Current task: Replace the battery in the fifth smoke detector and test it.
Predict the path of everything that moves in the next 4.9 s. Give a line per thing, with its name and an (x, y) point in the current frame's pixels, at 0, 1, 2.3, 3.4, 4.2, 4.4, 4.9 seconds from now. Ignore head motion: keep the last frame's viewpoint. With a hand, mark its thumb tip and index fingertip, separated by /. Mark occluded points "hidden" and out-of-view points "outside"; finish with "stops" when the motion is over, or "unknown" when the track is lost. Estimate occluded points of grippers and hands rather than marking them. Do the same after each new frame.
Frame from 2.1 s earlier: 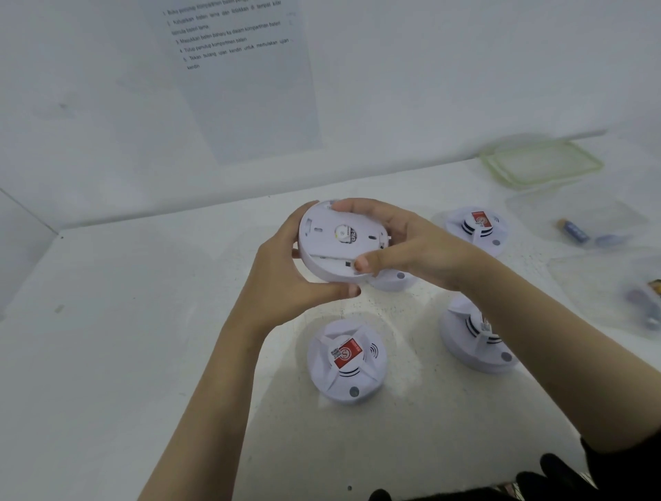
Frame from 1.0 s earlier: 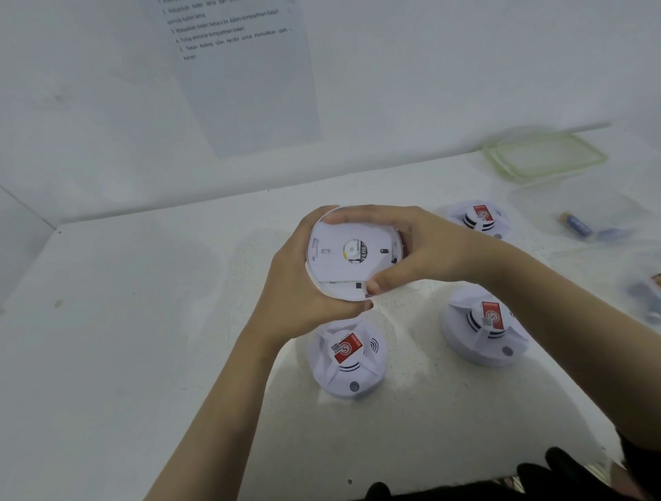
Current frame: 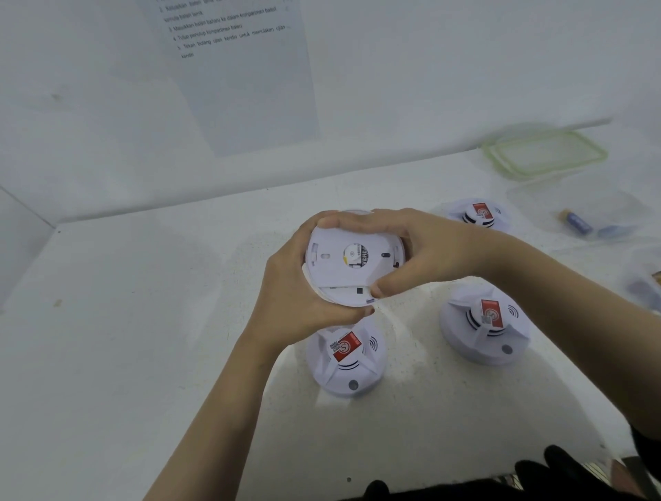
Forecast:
white round smoke detector: (353, 262) (362, 277) (363, 282) (369, 274) (367, 280) (364, 282) (283, 318)
white mounting plate: (355, 255) (365, 272) (364, 274) (371, 270) (369, 275) (366, 278) (284, 312)
left hand: (367, 309)/(352, 224) (379, 310)/(362, 238) (387, 319)/(366, 238) (380, 318)/(369, 232) (379, 328)/(367, 238) (372, 327)/(361, 242) (306, 357)/(275, 283)
right hand: (371, 294)/(324, 233) (376, 316)/(338, 244) (373, 318)/(328, 252) (387, 301)/(348, 233) (380, 311)/(343, 248) (374, 314)/(339, 252) (297, 342)/(249, 278)

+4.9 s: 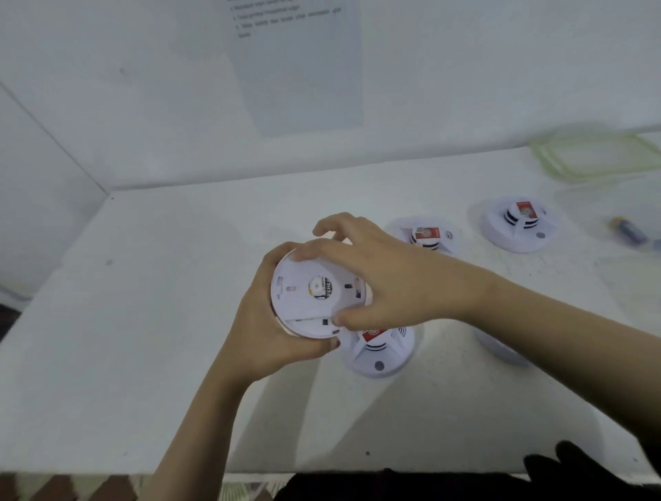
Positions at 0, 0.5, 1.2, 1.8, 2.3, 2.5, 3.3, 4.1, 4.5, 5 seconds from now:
white round smoke detector: (317, 292) (257, 375) (247, 400) (244, 403) (247, 406) (252, 393) (337, 297) outside outside outside
white mounting plate: (319, 287) (261, 367) (251, 389) (250, 391) (254, 394) (256, 334) hidden (313, 294) stops
black Eveready AA battery: hidden hidden hidden hidden hidden (274, 384) (364, 292) outside outside outside
black Eveready AA battery: hidden hidden hidden hidden hidden (264, 385) (351, 293) outside outside outside
left hand: (336, 332)/(311, 260) (285, 412)/(251, 343) (286, 445)/(238, 363) (276, 436)/(238, 363) (277, 430)/(245, 368) (283, 431)/(240, 353) (382, 343)/(323, 258) outside/(606, 194) outside outside
right hand: (330, 315)/(290, 250) (266, 395)/(224, 340) (255, 419)/(211, 365) (254, 435)/(219, 389) (256, 421)/(213, 387) (253, 363)/(226, 320) (368, 306)/(351, 264) outside outside outside

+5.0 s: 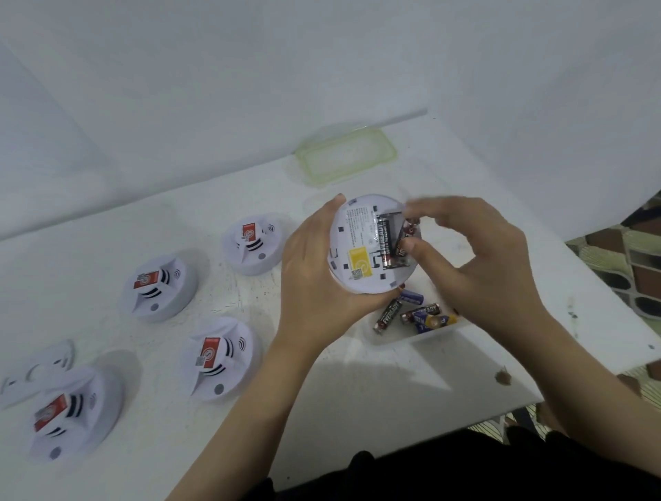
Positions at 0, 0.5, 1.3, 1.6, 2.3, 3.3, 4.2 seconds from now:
white round smoke detector: (373, 244) (371, 241) (383, 243) (373, 239) (353, 234) (359, 232) (335, 224)
black Eveready AA battery: (384, 241) (383, 239) (394, 241) (388, 237) (429, 267) (455, 303) (455, 303)
left hand: (404, 275)/(339, 203) (404, 277)/(348, 197) (416, 273)/(362, 204) (406, 271)/(352, 203) (383, 270)/(333, 193) (379, 293)/(339, 198) (365, 267)/(312, 193)
right hand: (412, 236)/(409, 210) (424, 261)/(409, 215) (410, 262)/(392, 221) (394, 265)/(381, 218) (444, 246)/(430, 260) (385, 213)/(366, 191) (376, 216)/(370, 214)

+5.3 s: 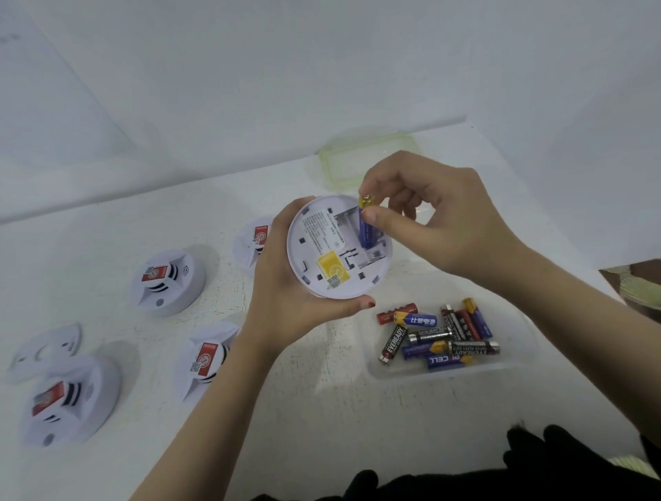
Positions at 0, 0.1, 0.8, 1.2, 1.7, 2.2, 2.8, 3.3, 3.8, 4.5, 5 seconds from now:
white round smoke detector: (340, 247) (342, 249) (343, 272) (341, 274) (343, 263) (343, 264) (351, 260) (349, 265) (351, 264) (347, 259) (350, 257)
blue and yellow AA battery: (367, 222) (368, 232) (372, 258) (371, 263) (373, 253) (371, 253) (380, 250) (374, 253) (379, 254) (371, 245) (376, 244)
left hand: (369, 294)/(319, 202) (372, 295)/(324, 202) (386, 313)/(337, 218) (378, 311)/(330, 226) (384, 300)/(329, 200) (371, 303)/(320, 205) (381, 301)/(334, 214) (382, 301)/(325, 217) (388, 302)/(328, 214) (379, 290)/(320, 211) (386, 297)/(324, 212)
right hand: (369, 211)/(363, 198) (367, 217)/(359, 206) (371, 242)/(353, 227) (369, 243)/(350, 234) (369, 228)/(348, 226) (360, 229)/(349, 220) (369, 222)/(358, 217) (362, 226)/(338, 216) (361, 222)/(346, 229) (357, 225)/(355, 213) (359, 219)/(359, 215)

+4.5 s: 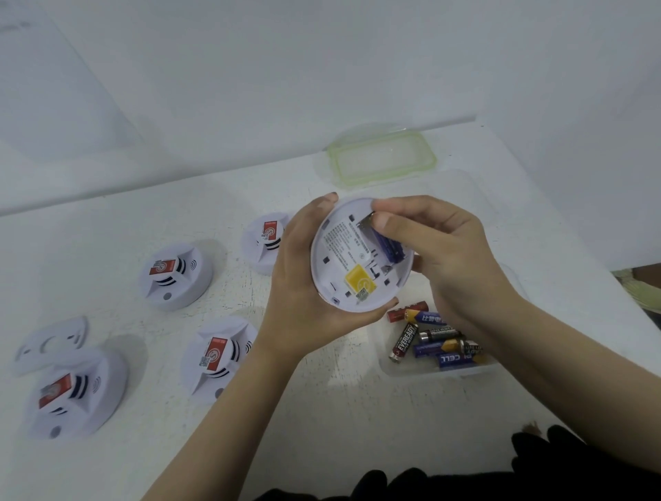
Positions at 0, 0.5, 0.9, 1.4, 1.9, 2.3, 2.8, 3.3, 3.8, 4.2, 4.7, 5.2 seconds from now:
white round smoke detector: (362, 254) (366, 252) (356, 248) (363, 243) (373, 255) (376, 246) (364, 249) (323, 225) (321, 225) (333, 227) (342, 229) (362, 237)
blue and yellow AA battery: (388, 241) (394, 240) (382, 235) (389, 229) (397, 243) (402, 233) (383, 235) (342, 211) (339, 211) (352, 212) (364, 208) (385, 219)
blue and yellow AA battery: hidden hidden hidden hidden hidden hidden hidden (374, 235) (382, 227) (386, 176) (368, 235) (373, 227)
left hand: (394, 286)/(335, 206) (401, 294)/(340, 207) (382, 290)/(329, 195) (397, 294)/(347, 191) (402, 294)/(351, 193) (410, 287)/(345, 191) (387, 299)/(336, 205) (357, 273)/(301, 183) (354, 269)/(299, 184) (365, 270)/(314, 189) (377, 273)/(325, 186) (386, 291)/(343, 179)
right hand: (374, 220)/(373, 208) (376, 214)/(377, 210) (387, 219)/(369, 203) (398, 202)/(392, 151) (388, 210)/(368, 187) (393, 206)/(373, 180) (380, 197)/(355, 199) (368, 236)/(391, 230) (379, 227)/(368, 220) (389, 184)/(390, 154) (372, 252)/(360, 223) (381, 250)/(369, 169)

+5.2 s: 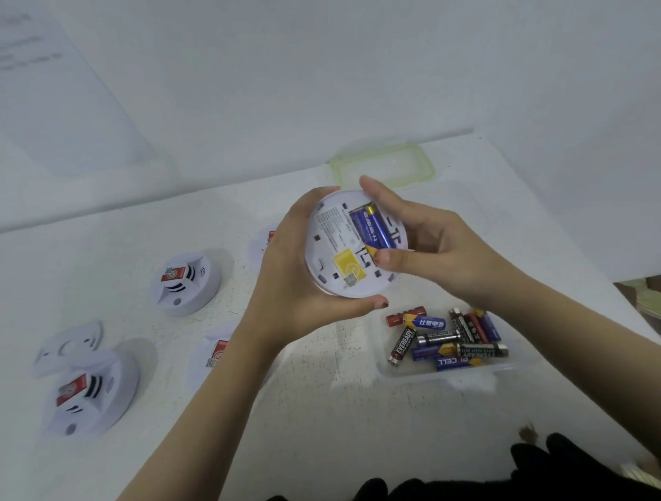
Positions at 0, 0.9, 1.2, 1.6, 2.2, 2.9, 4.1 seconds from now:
white round smoke detector: (356, 243) (359, 244) (360, 249) (355, 249) (361, 255) stops
blue and yellow AA battery: (378, 226) (374, 218) (379, 231) (371, 225) (391, 241) (388, 242) (382, 236)
blue and yellow AA battery: (367, 233) (383, 234) (394, 226) (372, 242) (377, 245) (371, 247) (370, 248)
left hand: (380, 293)/(338, 189) (389, 289)/(340, 196) (390, 294)/(346, 203) (389, 288)/(341, 201) (391, 306)/(339, 200) (388, 310)/(345, 209) (390, 302)/(341, 201)
right hand: (374, 255)/(362, 180) (388, 232)/(386, 206) (397, 230)/(371, 227) (382, 254)/(377, 248) (380, 272)/(361, 205) (383, 250)/(355, 205) (383, 264)/(374, 196)

